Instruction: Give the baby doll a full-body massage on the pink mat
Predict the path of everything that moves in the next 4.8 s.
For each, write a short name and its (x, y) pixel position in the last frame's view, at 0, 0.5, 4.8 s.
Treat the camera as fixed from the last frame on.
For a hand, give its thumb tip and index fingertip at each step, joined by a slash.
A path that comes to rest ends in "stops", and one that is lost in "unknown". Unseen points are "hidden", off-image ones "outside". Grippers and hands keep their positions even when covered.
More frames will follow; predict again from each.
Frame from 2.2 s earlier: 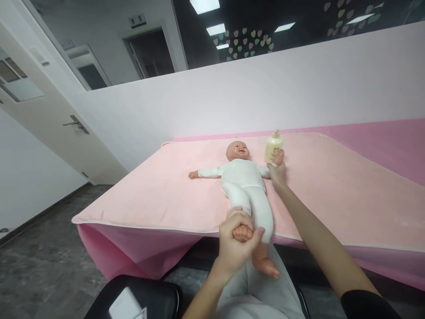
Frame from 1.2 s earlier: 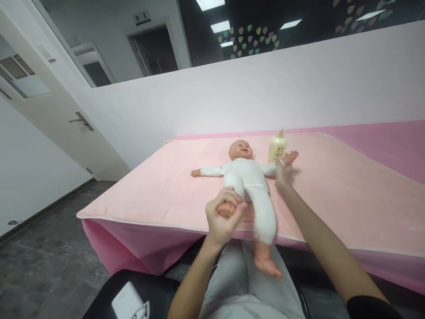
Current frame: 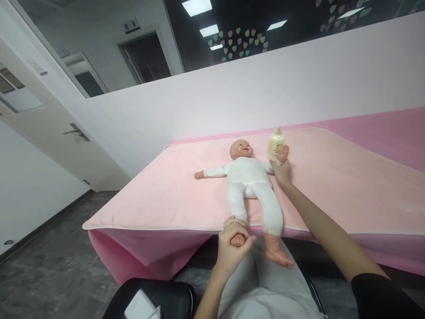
left hand: (255, 236)/(249, 240) (261, 251)/(250, 208) (220, 167)/(215, 160)
right hand: (271, 161)/(278, 159) (281, 189)/(282, 183) (291, 218)/(291, 220)

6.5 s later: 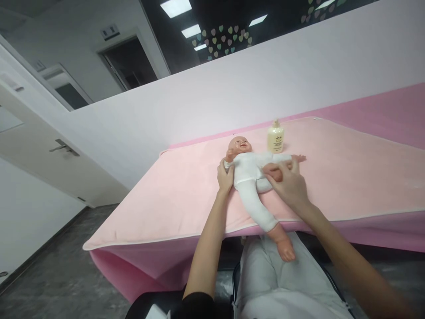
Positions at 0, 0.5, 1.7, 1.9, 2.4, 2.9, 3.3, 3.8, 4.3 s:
right hand: (267, 176)/(273, 171) (286, 183)/(294, 179) (260, 172)/(263, 168) (276, 193)/(281, 189) (259, 167)/(263, 163) (299, 219)/(304, 213) (265, 172)/(270, 167) stops

